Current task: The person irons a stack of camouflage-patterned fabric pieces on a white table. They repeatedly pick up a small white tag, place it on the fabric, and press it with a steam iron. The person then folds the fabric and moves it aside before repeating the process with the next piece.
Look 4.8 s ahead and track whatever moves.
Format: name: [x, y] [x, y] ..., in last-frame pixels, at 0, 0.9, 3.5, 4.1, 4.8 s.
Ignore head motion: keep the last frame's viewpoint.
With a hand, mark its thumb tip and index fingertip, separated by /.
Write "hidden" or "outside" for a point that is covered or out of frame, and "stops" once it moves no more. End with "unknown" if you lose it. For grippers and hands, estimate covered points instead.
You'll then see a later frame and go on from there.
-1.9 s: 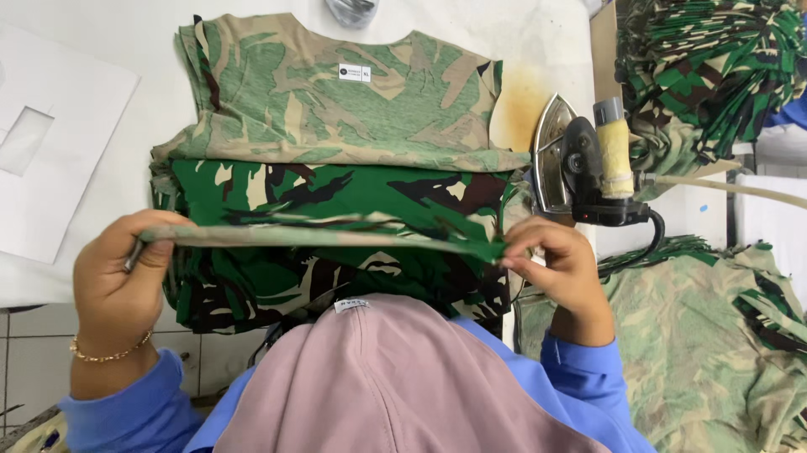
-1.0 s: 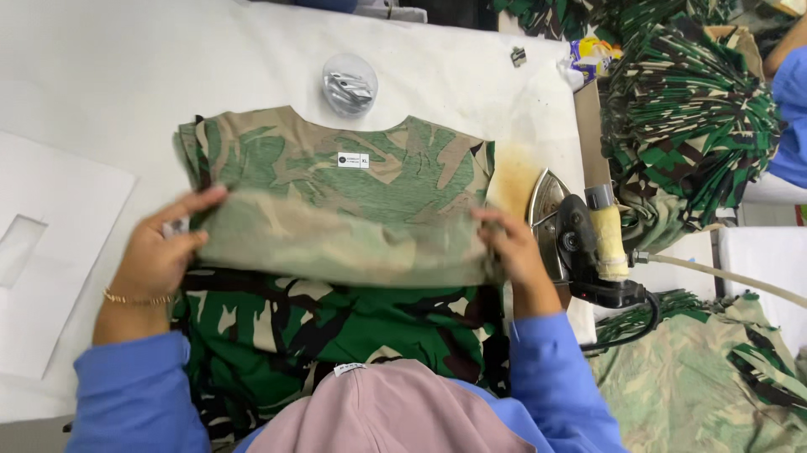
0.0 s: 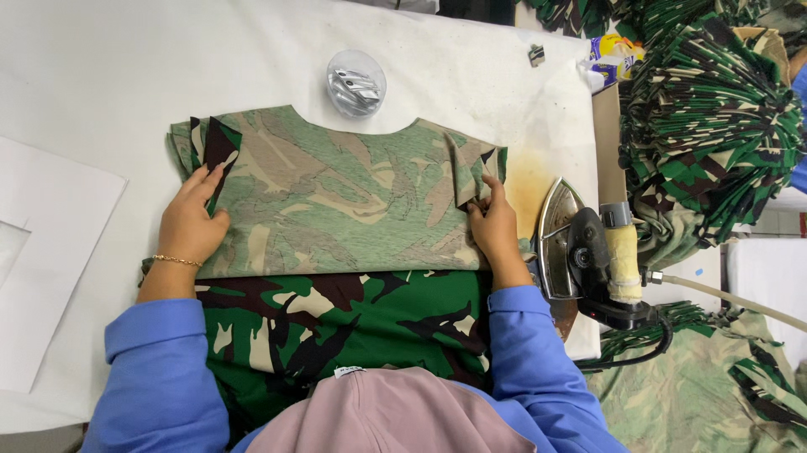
camouflage fabric piece: [349, 199] [350, 204] [344, 218] stops
small white size tag: hidden hidden [305, 410] [300, 445] [321, 405]
left hand: [222, 212]/[221, 168] [313, 194]/[287, 150] [323, 416]/[344, 393] [281, 436]/[330, 413] [310, 404]/[339, 364]
right hand: [472, 206]/[484, 179] [447, 186]/[443, 172] outside [314, 433]/[301, 431] [330, 396]/[333, 404]

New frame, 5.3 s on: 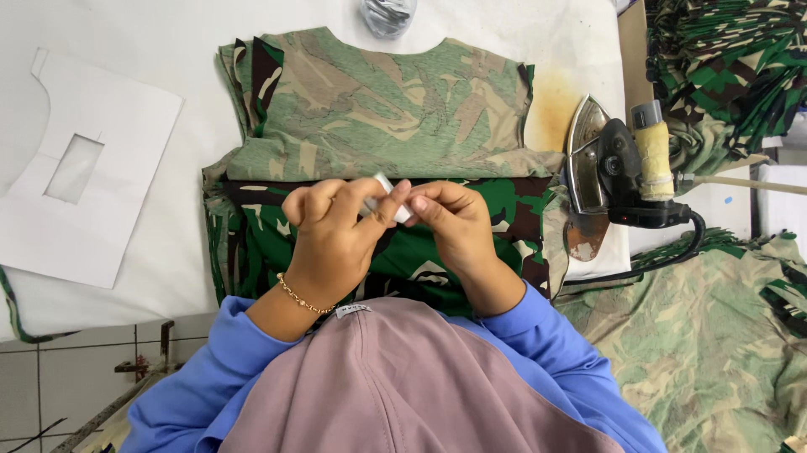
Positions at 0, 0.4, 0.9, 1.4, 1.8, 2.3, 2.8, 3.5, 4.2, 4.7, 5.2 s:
small white size tag: [392, 200] [387, 192] [390, 191] [407, 193] [395, 221] [394, 219] [388, 211] [403, 97] [386, 74] [388, 77] [390, 80]
left hand: [387, 212]/[407, 184] [374, 212]/[410, 192] [376, 213]/[408, 196] [391, 220]/[407, 191] [388, 215]/[398, 206] [385, 213]/[396, 205] [373, 207]/[381, 204] [363, 108]/[351, 110] [373, 90]/[368, 63] [378, 92]/[371, 67] [376, 94]/[373, 71]
right hand: [414, 199]/[406, 198] [405, 214]/[403, 215] [400, 217]/[399, 216] [397, 209]/[408, 204] [405, 203]/[398, 204] [401, 202]/[399, 208] [399, 222]/[393, 226] [413, 96]/[420, 82] [399, 85]/[398, 63] stops

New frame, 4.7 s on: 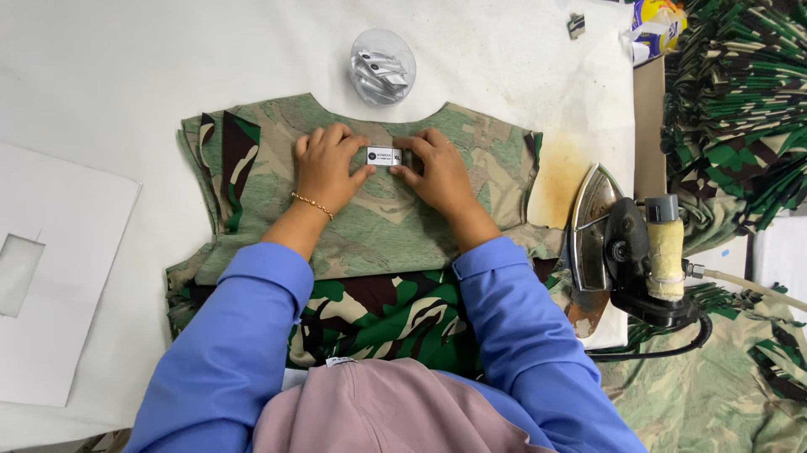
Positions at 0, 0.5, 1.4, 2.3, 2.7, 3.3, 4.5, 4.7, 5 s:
steam iron: [630, 248] [630, 248] [628, 244] [452, 185] [622, 246] [634, 256] stops
camouflage fabric piece: [378, 317] [378, 317] [378, 317] [378, 317] [378, 317] [372, 317] [370, 247] [381, 248] [368, 187]
small white size tag: [295, 377] [295, 377] [303, 373] [253, 358] [240, 384] hidden hidden hidden hidden
left hand: [372, 172]/[365, 145] [370, 174]/[368, 150] [300, 395]/[321, 367] [263, 368]/[273, 359] [259, 401]/[235, 406] [334, 427]/[333, 411] [236, 272]/[226, 235] [244, 267]/[246, 221] [240, 192]/[249, 147]
right hand: [393, 169]/[397, 144] [397, 170]/[399, 149] [638, 214]/[664, 212] [422, 170]/[448, 163] [629, 210]/[645, 225] [371, 415]/[390, 390] [506, 249]/[536, 202] [523, 225]/[524, 208] [493, 154]/[507, 117]

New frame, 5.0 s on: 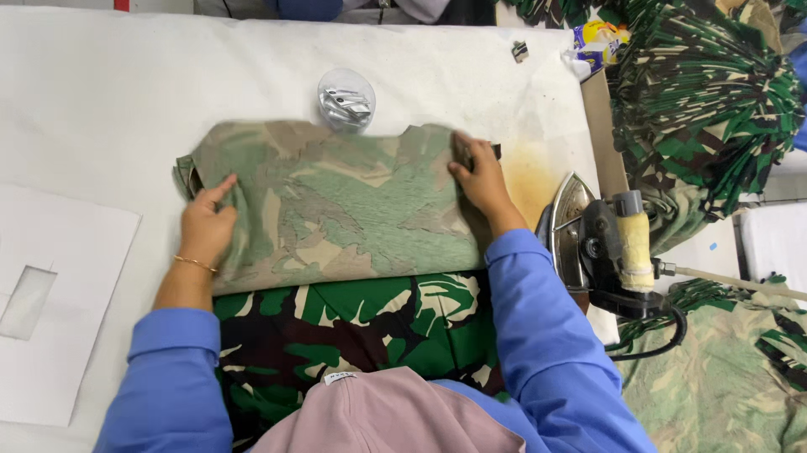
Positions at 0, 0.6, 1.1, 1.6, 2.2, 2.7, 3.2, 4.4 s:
small white size tag: hidden hidden hidden hidden hidden hidden [355, 316] [353, 179]
left hand: [227, 215]/[233, 176] [221, 242]/[218, 201] [289, 190]/[285, 172] [321, 204]/[300, 176] [319, 264]/[321, 243] [310, 253]/[326, 241] [322, 308]/[355, 296] [342, 197]/[335, 171]
right hand: [453, 166]/[460, 132] [470, 188]/[478, 152] [438, 141]/[433, 127] [415, 155]/[422, 147] [401, 254]/[402, 229] [445, 221]/[453, 191] [368, 326]/[372, 334] [361, 193]/[359, 169]

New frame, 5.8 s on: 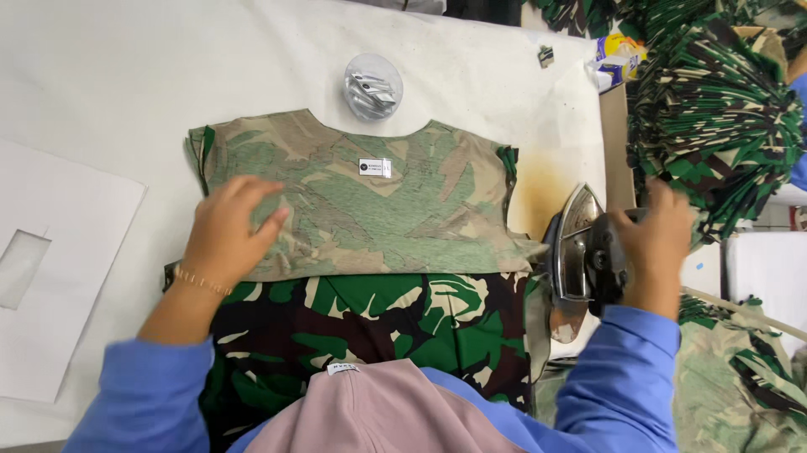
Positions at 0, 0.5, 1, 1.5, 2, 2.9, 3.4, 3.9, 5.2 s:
steam iron: [605, 255] [509, 204] [418, 186] [599, 241] [607, 244] stops
camouflage fabric piece: [368, 320] [368, 320] [368, 320] [368, 320] [368, 320] [368, 320] [377, 352] [389, 368] [372, 216]
left hand: [290, 211]/[285, 188] [290, 243]/[286, 226] [284, 245]/[273, 226] [302, 260]/[287, 221] [299, 312]/[294, 267] [476, 427]/[479, 397] [508, 447]/[493, 410] [464, 412]/[481, 396] [214, 208]/[227, 173]
right hand: [602, 208]/[631, 191] [495, 190]/[506, 166] [382, 168]/[391, 144] [595, 207]/[617, 192] [426, 335]/[429, 301] [520, 366]/[528, 367] [529, 429]/[543, 421] [544, 442]/[553, 394] [514, 215]/[529, 182]

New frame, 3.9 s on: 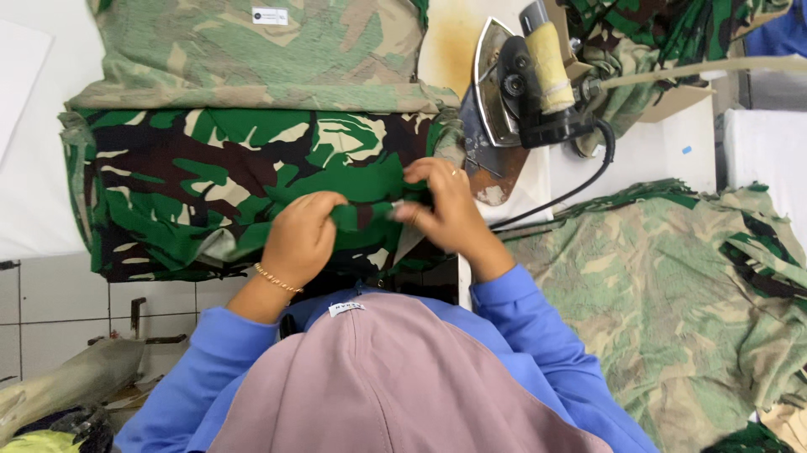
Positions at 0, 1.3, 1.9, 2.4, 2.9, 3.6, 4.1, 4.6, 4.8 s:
camouflage fabric piece: [271, 195] [243, 40] [253, 48] [257, 49] [249, 39] [238, 39] stops
bunch of white size tags: hidden hidden hidden hidden hidden hidden outside outside [204, 82]
left hand: [330, 220]/[348, 206] [68, 10]/outside [126, 31]/outside [223, 21]/outside [230, 24]/outside [232, 29]/outside [230, 27]/outside [175, 8]/outside [196, 80]/[196, 40]
right hand: [392, 228]/[407, 185] [387, 29]/outside [370, 28]/outside outside outside outside outside [176, 29]/[168, 21] [171, 47]/[161, 29]

